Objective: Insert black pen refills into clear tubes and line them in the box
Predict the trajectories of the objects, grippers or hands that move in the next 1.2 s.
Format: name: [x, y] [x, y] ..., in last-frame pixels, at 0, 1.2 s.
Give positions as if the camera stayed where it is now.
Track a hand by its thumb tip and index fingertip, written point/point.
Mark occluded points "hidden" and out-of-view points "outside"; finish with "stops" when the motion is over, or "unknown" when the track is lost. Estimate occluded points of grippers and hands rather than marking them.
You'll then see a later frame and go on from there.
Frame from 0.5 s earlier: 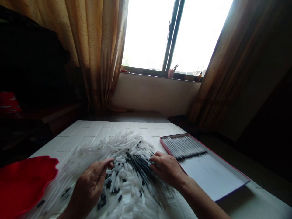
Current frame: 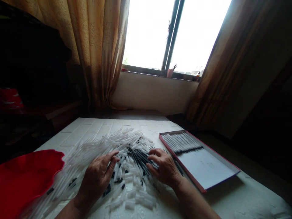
left hand: [116, 160]/[118, 152] [119, 174]/[124, 168]

